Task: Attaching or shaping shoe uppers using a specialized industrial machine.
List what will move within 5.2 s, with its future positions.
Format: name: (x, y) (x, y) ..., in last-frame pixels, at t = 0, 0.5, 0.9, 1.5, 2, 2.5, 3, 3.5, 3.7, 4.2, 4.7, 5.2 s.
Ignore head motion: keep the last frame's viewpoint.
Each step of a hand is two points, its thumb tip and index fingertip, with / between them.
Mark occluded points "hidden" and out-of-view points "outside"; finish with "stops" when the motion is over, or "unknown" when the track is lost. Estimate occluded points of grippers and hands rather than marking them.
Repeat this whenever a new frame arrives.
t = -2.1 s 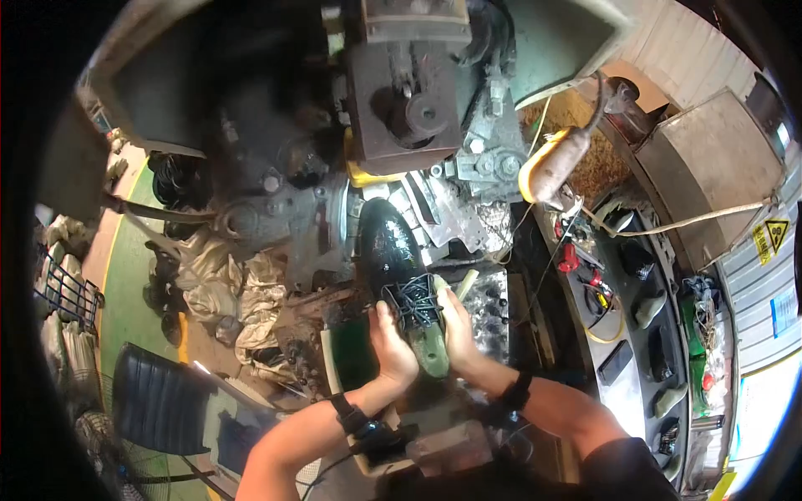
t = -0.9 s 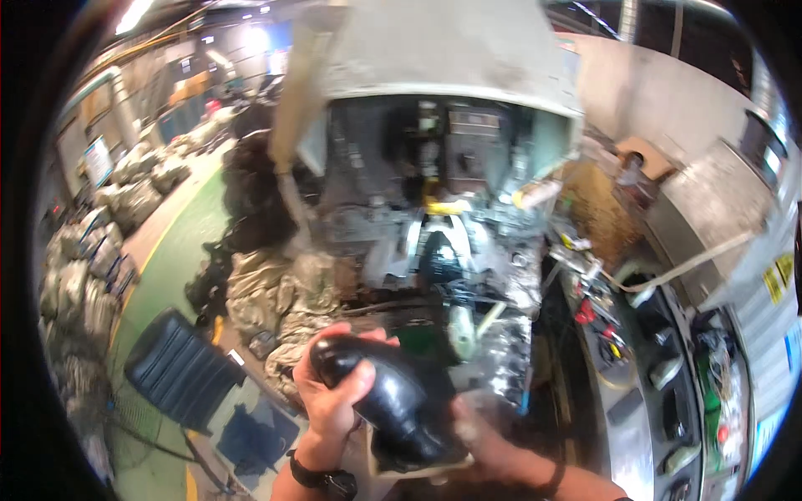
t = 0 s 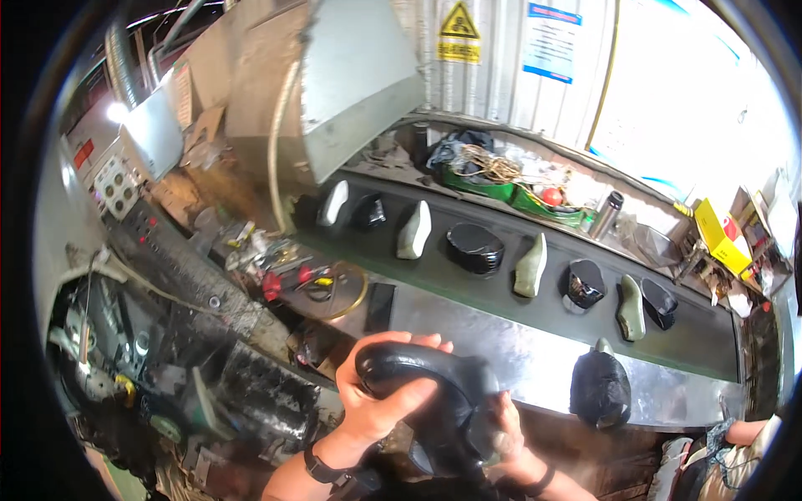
black leather shoe on green last: (429, 398) (581, 288) (589, 288) (672, 315) (708, 333) (728, 341) (712, 360) (737, 350) stops
green shoe last: (630, 308) (630, 308) (630, 308) (630, 308) (630, 308) (630, 308) (630, 308) (630, 308) (639, 314) (612, 322) (571, 332) (509, 343)
black leather shoe upper: (659, 303) (659, 303) (659, 303) (659, 303) (659, 303) (659, 303) (659, 303) (659, 303) (659, 303) (659, 303) (650, 329) (616, 315)
left hand: (430, 388)/(406, 336) (494, 263)/(507, 250) (524, 251)/(534, 257) (591, 275)/(593, 288) (650, 311)/(664, 322) (674, 376)/(660, 349) (660, 379)/(645, 355) (651, 325)/(626, 316) (646, 317)/(628, 311) (552, 310)/(542, 316) (543, 325)/(534, 319) (522, 338)/(504, 306)
right hand: (462, 454)/(483, 435) (565, 370)/(532, 363) (583, 373)/(589, 355) (647, 381)/(666, 365) (666, 394)/(653, 379) (675, 404)/(662, 392) (668, 414)/(663, 407) (640, 432)/(637, 433) (628, 415)/(627, 419) (688, 325)/(695, 349) (678, 334)/(671, 338) (654, 347)/(640, 335)

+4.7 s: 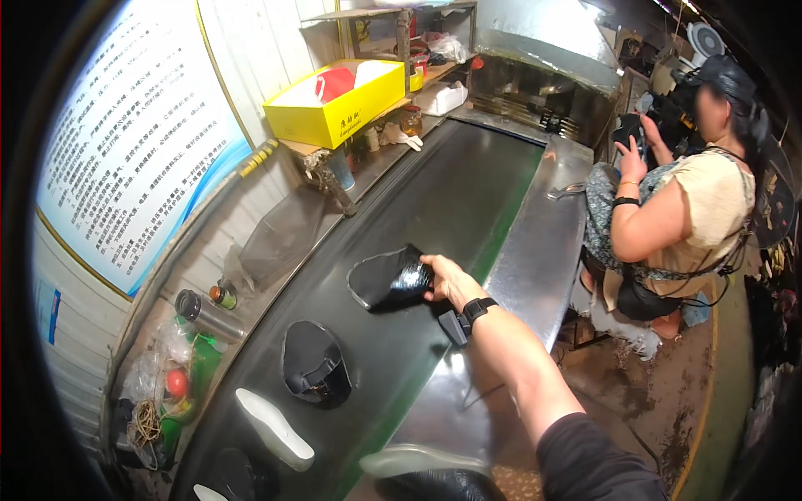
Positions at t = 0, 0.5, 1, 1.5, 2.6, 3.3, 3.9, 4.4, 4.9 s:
green shoe last: (343, 495) outside outside hidden outside hidden hidden hidden hidden
black leather shoe upper: (391, 279) (327, 469) outside outside outside hidden hidden hidden hidden
left hand: (328, 497)/(320, 485) outside outside outside outside unknown
right hand: (418, 255)/(419, 262) outside/(376, 495) outside outside outside unknown

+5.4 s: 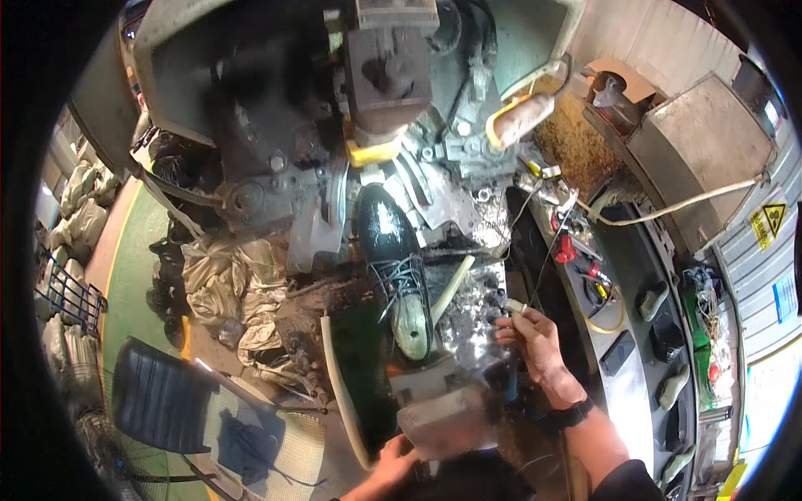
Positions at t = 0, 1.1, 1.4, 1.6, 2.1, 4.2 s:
black laced shoe on green last: hidden (490, 482) (593, 444) (642, 470) outside outside
green shoe last: (674, 470) (674, 470) (674, 470) (674, 470) (674, 470) (619, 469)
black leather shoe upper: (685, 483) (685, 483) (685, 483) (685, 483) (685, 483) (656, 451)
left hand: (422, 451)/(411, 437) outside/(537, 474) (622, 408)/(632, 396) (652, 429)/(652, 417) (654, 448)/(650, 443) (642, 426)/(639, 423)
right hand: (515, 315)/(505, 311) (551, 481)/(516, 478) (628, 464)/(613, 456) (661, 500)/(658, 491) outside (604, 466)/(625, 473)

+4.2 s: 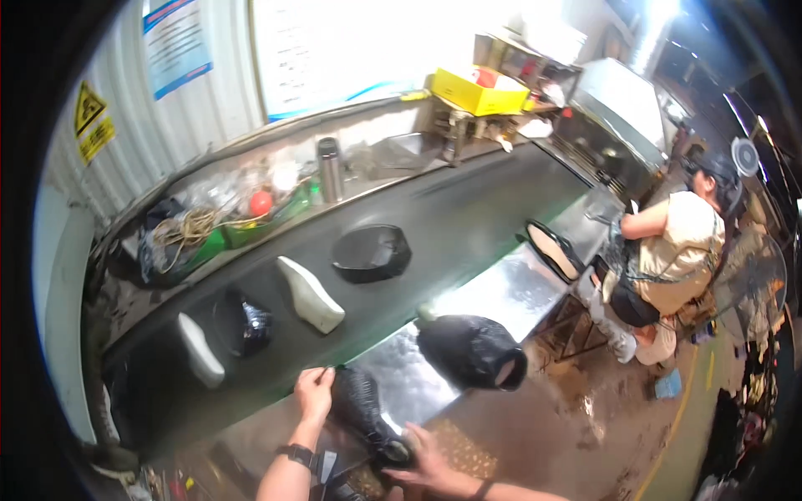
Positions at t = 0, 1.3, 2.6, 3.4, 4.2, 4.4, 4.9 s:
left hand: (333, 371)/(331, 371) (283, 457)/(265, 458) unknown
right hand: (394, 464)/(404, 429) (332, 479)/(328, 455) unknown

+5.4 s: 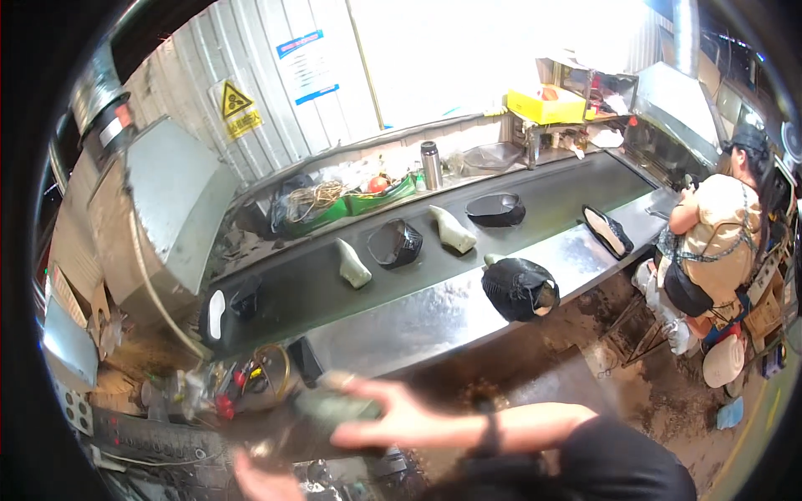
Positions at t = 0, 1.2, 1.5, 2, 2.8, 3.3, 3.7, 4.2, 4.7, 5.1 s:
green shoe last: (336, 406) (590, 250) (590, 250) (590, 250) (590, 250) hidden hidden hidden hidden hidden
black leather shoe upper: (291, 432) (604, 235) stops
black leather shoe upper: (520, 288) (524, 288) (519, 281) (521, 286) (488, 305) (462, 320) (337, 435) outside outside outside
green shoe last: (491, 259) (543, 279) (550, 282) hidden hidden hidden (384, 464) outside outside outside
left hand: (244, 448)/(256, 430) (491, 267)/(490, 272) (485, 265)/(482, 269) (488, 265)/(486, 268) (512, 287)/(490, 283) (443, 293)/(429, 299) (281, 422)/(278, 432) outside outside outside
right hand: (353, 432)/(338, 383) (553, 328)/(543, 318) (543, 320)/(541, 298) (527, 318)/(543, 290) (527, 342)/(537, 313) (486, 318)/(487, 311) (355, 416)/(332, 394) outside outside outside

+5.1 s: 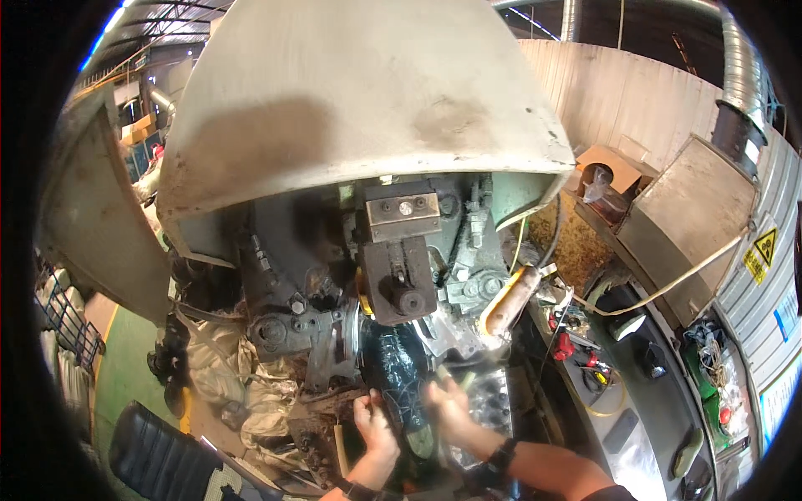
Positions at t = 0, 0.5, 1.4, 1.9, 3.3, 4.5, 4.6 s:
left hand: (371, 391)/(377, 400) (376, 394)/(384, 402) (435, 490)/(437, 480) outside/(323, 486) outside outside/(654, 500) outside/(649, 499)
right hand: (429, 383)/(437, 367) (434, 384)/(435, 372) (441, 403)/(448, 385) (456, 492)/(449, 456) unknown

